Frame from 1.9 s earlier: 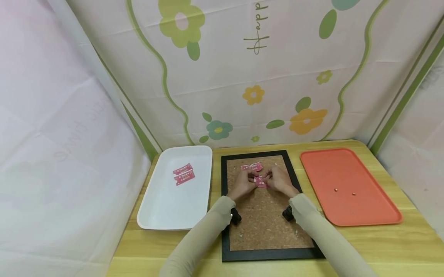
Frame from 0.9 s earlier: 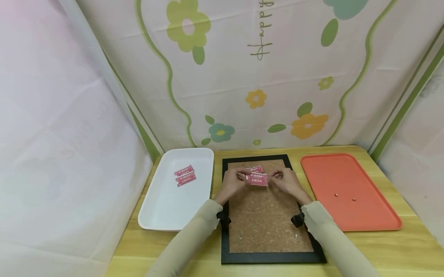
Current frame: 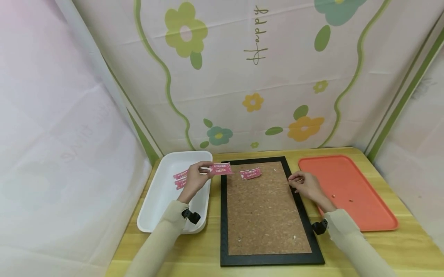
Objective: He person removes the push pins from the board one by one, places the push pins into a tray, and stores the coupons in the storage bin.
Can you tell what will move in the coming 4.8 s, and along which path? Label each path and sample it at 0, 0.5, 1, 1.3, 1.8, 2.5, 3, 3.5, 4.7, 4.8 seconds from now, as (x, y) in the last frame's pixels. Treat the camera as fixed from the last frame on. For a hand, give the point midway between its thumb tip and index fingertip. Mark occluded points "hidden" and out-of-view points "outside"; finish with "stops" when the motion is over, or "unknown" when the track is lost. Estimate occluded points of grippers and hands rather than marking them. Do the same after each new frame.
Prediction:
pink coupon: (221, 169) (207, 172) (197, 175) (192, 178) (189, 182) (186, 184) stops
small metal push pin: (289, 181) (299, 181) (309, 186) (315, 189) (323, 194) (325, 198) (327, 200) hidden hidden hidden
left hand: (214, 169) (200, 173) (188, 176) (183, 178) (181, 182) (178, 189) (179, 188) (180, 187) (216, 164) (220, 163)
right hand: (291, 182) (301, 184) (311, 189) (318, 192) (325, 197) (329, 201) (330, 201) (324, 191) (287, 171) (285, 170)

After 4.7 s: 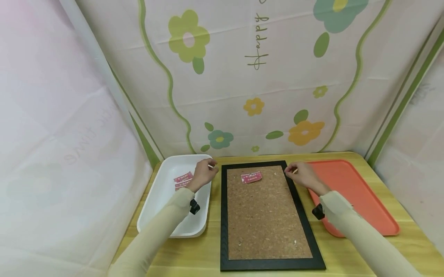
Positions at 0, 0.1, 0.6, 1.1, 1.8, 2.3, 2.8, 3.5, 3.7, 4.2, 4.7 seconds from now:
left hand: (217, 167) (221, 166) (233, 169) (241, 173) (242, 174) (243, 173) (244, 175) stops
right hand: (287, 174) (285, 173) (275, 173) (265, 171) (257, 170) (256, 172) (255, 174) (253, 174) stops

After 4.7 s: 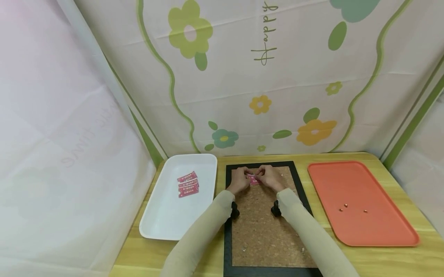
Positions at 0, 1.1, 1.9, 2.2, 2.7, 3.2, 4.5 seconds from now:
pink coupon: (254, 180) (254, 181) (250, 176) (243, 175) (227, 175) (211, 178) (189, 193)
small metal push pin: (255, 175) (258, 176) (274, 173) (283, 177) (296, 180) (314, 182) (336, 195)
left hand: (252, 178) (253, 179) (243, 175) (237, 173) (222, 173) (205, 176) (182, 193)
right hand: (256, 176) (258, 175) (275, 175) (285, 177) (299, 181) (316, 184) (340, 198)

